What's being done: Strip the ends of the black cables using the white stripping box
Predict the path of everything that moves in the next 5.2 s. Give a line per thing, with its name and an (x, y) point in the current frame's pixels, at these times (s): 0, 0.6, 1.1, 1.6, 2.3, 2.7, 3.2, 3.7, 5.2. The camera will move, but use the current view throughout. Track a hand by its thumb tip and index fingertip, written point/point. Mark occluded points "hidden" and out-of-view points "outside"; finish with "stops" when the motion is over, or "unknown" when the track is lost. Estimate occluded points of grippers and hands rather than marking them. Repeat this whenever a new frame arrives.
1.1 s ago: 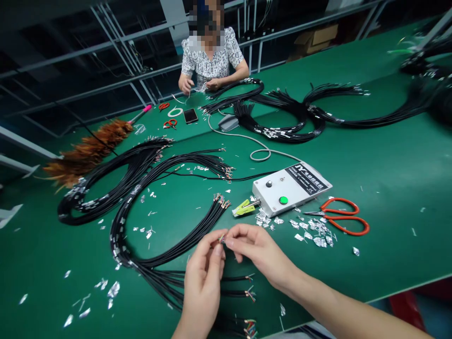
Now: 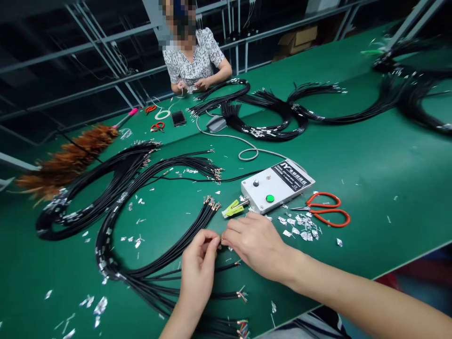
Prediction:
black cable: (220, 241) (218, 220) (220, 217) (221, 217) (220, 216) (221, 216) (221, 246) hidden hidden
black cable: hidden hidden hidden hidden hidden hidden hidden (198, 232) (218, 243)
left hand: (220, 237)/(222, 244) (216, 216)/(219, 221) (217, 215)/(220, 220) (217, 215)/(219, 219) (217, 214)/(220, 218) (217, 215)/(219, 220) (216, 249)/(223, 252) (198, 236)/(201, 238) (216, 234)/(217, 240)
right hand: (224, 238)/(229, 244) (237, 209)/(236, 206) (236, 204)/(238, 208) (236, 205)/(239, 208) (239, 208)/(238, 198) (281, 212)/(277, 217) (269, 230)/(260, 229) (229, 337)/(215, 338) (221, 241)/(226, 249)

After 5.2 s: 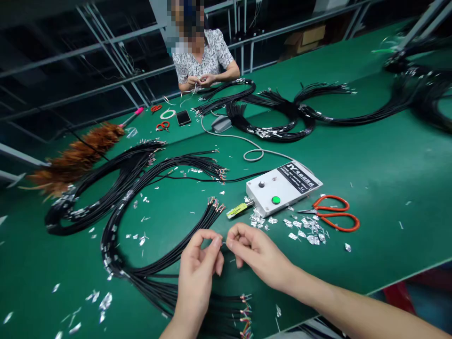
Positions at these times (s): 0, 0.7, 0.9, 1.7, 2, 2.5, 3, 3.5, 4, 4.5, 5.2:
black cable: (222, 243) (230, 238) (224, 228) (223, 218) (225, 216) (224, 216) (219, 222) (230, 288) hidden hidden hidden
black cable: hidden hidden hidden hidden hidden hidden hidden hidden (207, 235) (227, 241) (221, 240)
left hand: (221, 235)/(221, 241) (222, 238)/(232, 245) (221, 225)/(223, 233) (223, 215)/(223, 221) (224, 214)/(225, 220) (224, 214)/(224, 219) (219, 221)/(219, 227) (222, 271)/(228, 285) (211, 234)/(213, 240) (224, 245)/(227, 242) (219, 237)/(220, 240)
right hand: (225, 242)/(230, 250) (236, 230)/(238, 239) (242, 210)/(243, 213) (240, 202)/(245, 210) (240, 202)/(244, 209) (289, 206)/(283, 208) (288, 211)/(281, 214) (252, 285)/(237, 283) (244, 289)/(230, 292) (232, 240)/(230, 242) (225, 241)/(227, 248)

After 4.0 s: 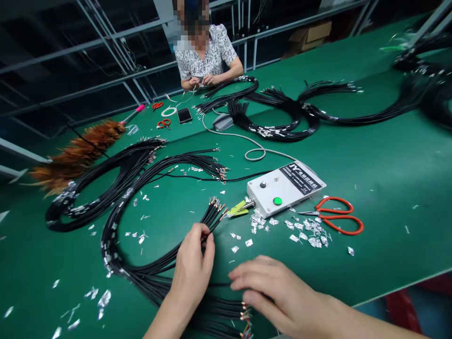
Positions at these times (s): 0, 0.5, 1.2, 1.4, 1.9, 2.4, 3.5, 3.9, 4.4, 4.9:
black cable: (206, 235) (227, 242) (221, 240) (222, 239) (222, 226) (224, 218) (223, 217) (231, 258) hidden hidden
black cable: hidden hidden hidden hidden hidden hidden hidden hidden (217, 224) (230, 250)
left hand: (211, 234)/(213, 240) (223, 246)/(227, 243) (219, 238)/(220, 241) (221, 236)/(222, 245) (223, 223)/(220, 233) (226, 214)/(222, 224) (225, 216)/(222, 224) (230, 256)/(231, 266) (217, 231)/(221, 229) (228, 257)/(233, 258)
right hand: (243, 291)/(229, 293) (232, 241)/(230, 243) (225, 242)/(227, 249) (231, 238)/(231, 242) (238, 213)/(239, 210) (245, 206)/(243, 209) (289, 215)/(285, 223) (275, 239)/(263, 241) outside (248, 280)/(239, 285)

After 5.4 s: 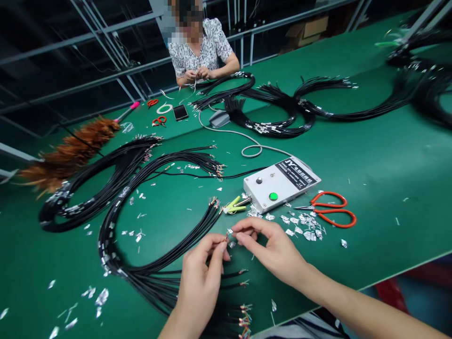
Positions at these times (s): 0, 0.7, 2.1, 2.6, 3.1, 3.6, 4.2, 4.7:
black cable: (227, 240) (226, 240) (229, 235) (222, 235) (227, 234) (224, 231) (213, 216) (221, 214)
left hand: (224, 242)/(230, 249) (227, 242)/(227, 249) (231, 238)/(230, 237) (223, 232)/(222, 242) (230, 234)/(227, 242) (227, 227)/(222, 235) (216, 210)/(212, 216) (223, 212)/(220, 217)
right hand: (236, 233)/(230, 233) (232, 238)/(228, 238) (223, 239)/(228, 243) (233, 234)/(232, 234) (228, 232)/(235, 237) (230, 227)/(236, 225) (238, 207)/(235, 200) (241, 198)/(243, 206)

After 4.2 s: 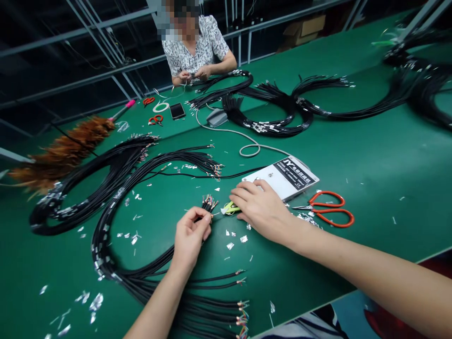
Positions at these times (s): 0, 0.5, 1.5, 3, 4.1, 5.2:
black cable: (211, 217) (219, 214) (221, 214) (215, 218) (218, 221) (221, 214)
left hand: (214, 211)/(210, 216) (221, 212)/(218, 218) (223, 212)/(220, 217) (217, 216)/(215, 222) (221, 217)/(217, 225) (222, 212)/(220, 217)
right hand: (237, 207)/(233, 200) (240, 198)/(242, 207) (240, 201)/(240, 206) (282, 208)/(279, 213) (238, 204)/(235, 206) (251, 202)/(245, 198)

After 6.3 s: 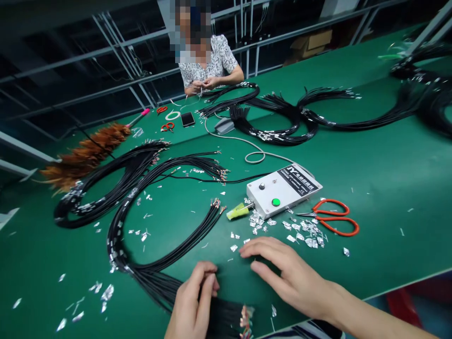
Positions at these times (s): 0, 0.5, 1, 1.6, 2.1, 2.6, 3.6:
black cable: hidden (210, 223) (214, 243) (217, 237) (214, 238) (218, 244) (226, 240)
left hand: (213, 275)/(220, 275) (211, 224)/(214, 228) (216, 242)/(216, 246) (216, 239)/(222, 244) (216, 239)/(220, 250) (218, 243)/(222, 252) (223, 238)/(226, 243)
right hand: (253, 263)/(242, 260) (235, 337)/(219, 334) (229, 309)/(217, 317) (220, 230)/(219, 229) (218, 235)/(220, 230) (215, 235)/(217, 240) (236, 233)/(234, 241)

